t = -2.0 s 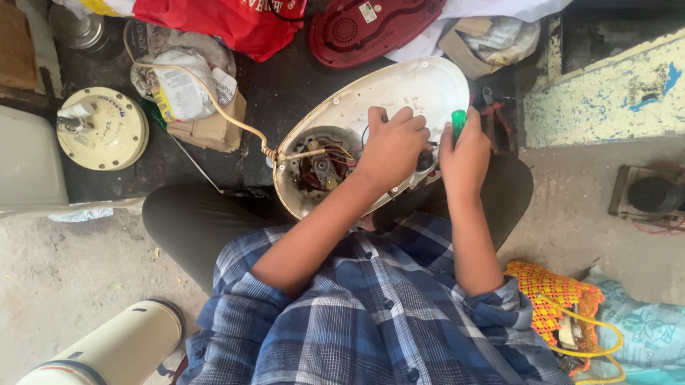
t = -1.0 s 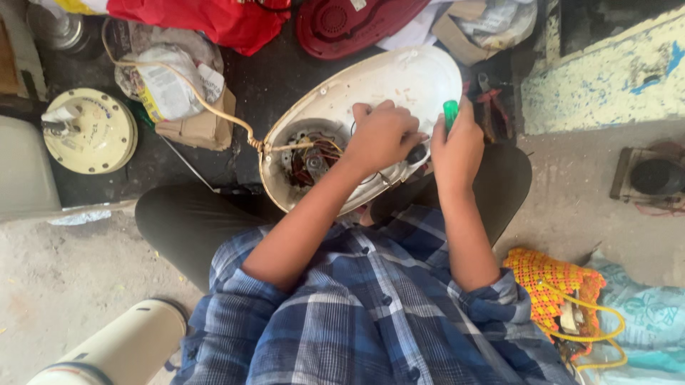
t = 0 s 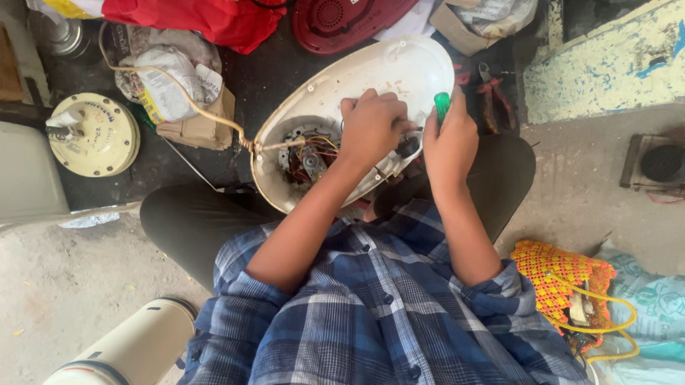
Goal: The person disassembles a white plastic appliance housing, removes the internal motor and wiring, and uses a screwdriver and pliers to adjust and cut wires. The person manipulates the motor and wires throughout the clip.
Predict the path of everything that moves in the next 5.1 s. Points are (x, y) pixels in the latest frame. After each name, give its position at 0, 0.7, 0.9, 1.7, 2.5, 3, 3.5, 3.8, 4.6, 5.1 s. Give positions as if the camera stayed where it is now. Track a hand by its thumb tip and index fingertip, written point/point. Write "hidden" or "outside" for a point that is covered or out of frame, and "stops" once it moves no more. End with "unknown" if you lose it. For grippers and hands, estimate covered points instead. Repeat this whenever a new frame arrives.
white plastic appliance housing with motor: (337, 120) (367, 125) (364, 114) (363, 96) (358, 110) (358, 110) (356, 109) (362, 102) (374, 102) (375, 103)
long green-handled screwdriver: (442, 105) (447, 98) (447, 96) (411, 114) (425, 86) (431, 82) (434, 85) (438, 79) (448, 76) (445, 77)
bundle of red and black motor wires: (329, 145) (370, 134) (374, 118) (355, 134) (349, 107) (360, 117) (361, 123) (361, 114) (373, 112) (368, 114)
left hand: (411, 127)/(399, 128) (390, 101)/(394, 62) (373, 143)/(366, 65) (359, 159)/(366, 126) (328, 86)/(341, 86) (296, 73)/(303, 79) (326, 144)/(310, 93) (329, 142)/(312, 74) (326, 131)/(327, 122) (301, 128)/(322, 113)
right hand: (434, 109)/(451, 83) (436, 99)/(451, 91) (435, 97)/(450, 87) (396, 134)/(399, 118) (396, 97)/(398, 89) (403, 88)/(404, 85) (407, 98)/(404, 96) (409, 93)/(406, 90) (420, 82)/(420, 84) (415, 88)/(416, 89)

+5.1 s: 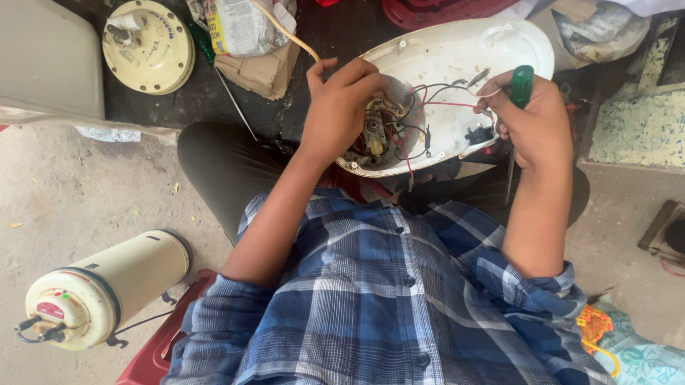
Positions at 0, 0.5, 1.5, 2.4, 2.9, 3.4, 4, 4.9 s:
long green-handled screwdriver: (521, 88) (506, 99) (504, 97) (539, 92) (546, 93) (523, 112) (553, 91) (540, 90)
bundle of red and black motor wires: (428, 104) (416, 101) (426, 100) (431, 87) (430, 85) (425, 82) (430, 84) (443, 82)
left hand: (358, 99)/(387, 89) (357, 75)/(365, 77) (386, 91)/(386, 88) (397, 66)/(387, 68) (382, 61)/(384, 64) (372, 40)/(374, 51) (394, 75)/(387, 65) (442, 122)/(407, 104)
right hand: (486, 90)/(486, 91) (467, 115)/(465, 96) (474, 92)/(470, 81) (503, 83)/(500, 81) (507, 84)/(503, 81) (482, 112)/(483, 103) (525, 73)/(513, 93) (497, 87)/(511, 78)

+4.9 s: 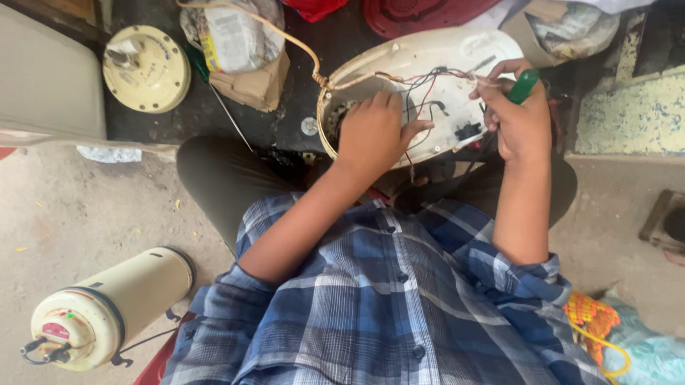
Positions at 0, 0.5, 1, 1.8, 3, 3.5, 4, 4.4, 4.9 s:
white plastic appliance housing with motor: (420, 94) (420, 94) (420, 94) (420, 94) (422, 100) (429, 95) (406, 107) (412, 100) (406, 103)
long green-handled screwdriver: (522, 88) (518, 85) (505, 83) (510, 85) (613, 224) (583, 115) (456, 64) (464, 60) (438, 69)
bundle of red and black motor wires: (428, 86) (431, 86) (418, 92) (433, 85) (361, 126) stops
left hand: (430, 124)/(396, 109) (436, 134)/(430, 116) (382, 161)/(384, 150) (348, 173)/(363, 172) (355, 81)/(354, 74) (366, 117)/(373, 118) (380, 112)/(374, 117) stops
right hand: (481, 87)/(493, 78) (481, 80)/(485, 81) (474, 70)/(477, 78) (478, 75)/(483, 78) (655, 274)/outside (521, 134)/(563, 94) (421, 59)/(458, 17) (481, 83)/(479, 12) (442, 94)/(430, 47)

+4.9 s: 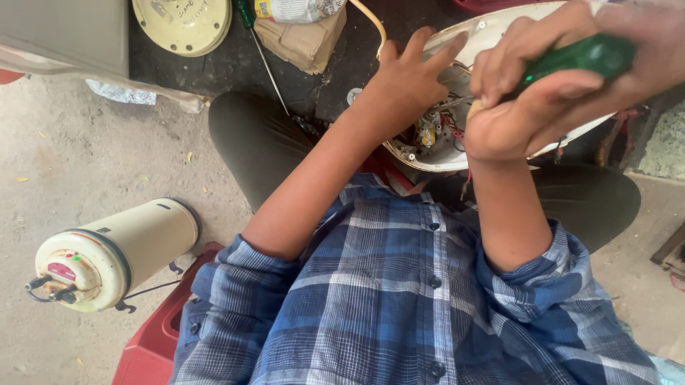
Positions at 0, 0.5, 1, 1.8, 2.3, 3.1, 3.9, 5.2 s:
white plastic appliance housing with motor: (462, 88) (456, 103) (476, 91) (478, 88) (474, 86) (477, 83) (484, 82) (525, 70)
long green-handled screwdriver: (567, 64) (508, 81) (552, 68) (568, 64) (528, 73) (572, 71) (574, 61) (535, 137)
left hand: (430, 96)/(421, 99) (432, 96)/(439, 93) (433, 93)/(433, 96) (427, 84)/(426, 83) (426, 75)/(434, 63) (424, 75)/(425, 74) (430, 74)/(431, 72) (442, 63)/(447, 64)
right hand: (570, 97)/(558, 33) (558, 79)/(533, 50) (660, 67)/(571, 53) (647, 95)/(573, 46) (621, 103)/(569, 50) (645, 87)/(575, 42) (651, 80)/(589, 51) (446, 108)/(448, 93)

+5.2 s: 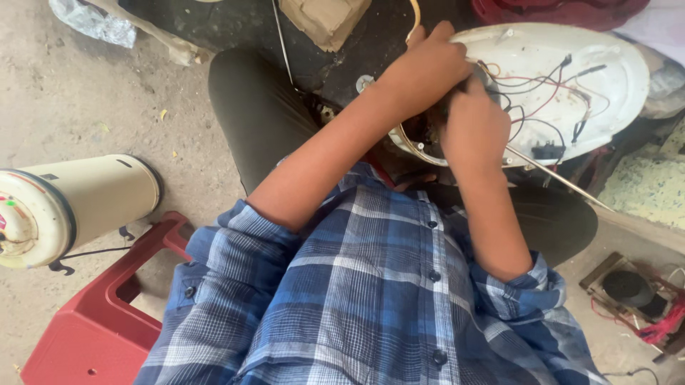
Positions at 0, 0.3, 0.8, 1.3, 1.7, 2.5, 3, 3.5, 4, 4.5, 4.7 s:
white plastic appliance housing with motor: (519, 94) (515, 96) (506, 99) stops
long green-handled screwdriver: (519, 156) (510, 156) (498, 151) stops
left hand: (447, 70)/(451, 72) (437, 73)/(441, 76) (424, 79)/(430, 79) (426, 78)/(437, 77) (432, 83)/(433, 78) (429, 81)/(428, 78) stops
right hand: (444, 114)/(449, 100) (432, 110)/(437, 99) (425, 107)/(428, 95) (423, 115)/(427, 109) (430, 118)/(427, 100) (432, 121)/(432, 103) (423, 117)/(430, 96) (424, 120)/(427, 100) (426, 123)/(427, 100) (427, 121)/(428, 102) (422, 119)/(426, 99)

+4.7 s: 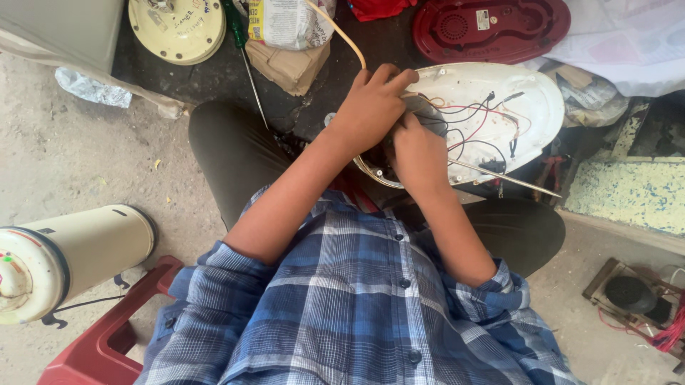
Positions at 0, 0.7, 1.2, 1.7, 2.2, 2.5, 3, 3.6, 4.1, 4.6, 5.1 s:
long green-handled screwdriver: (463, 165) (465, 165) (466, 163) (464, 162) (471, 148) (466, 146) (478, 142) stops
right hand: (392, 146)/(394, 128) (392, 146)/(393, 129) (402, 140)/(400, 134) (394, 144)/(394, 126) (405, 141)/(400, 131) (400, 145)/(397, 136) (408, 143)/(402, 127) (404, 148)/(397, 130) (402, 149)/(398, 133) (406, 150)/(399, 132) (404, 141)/(397, 128)

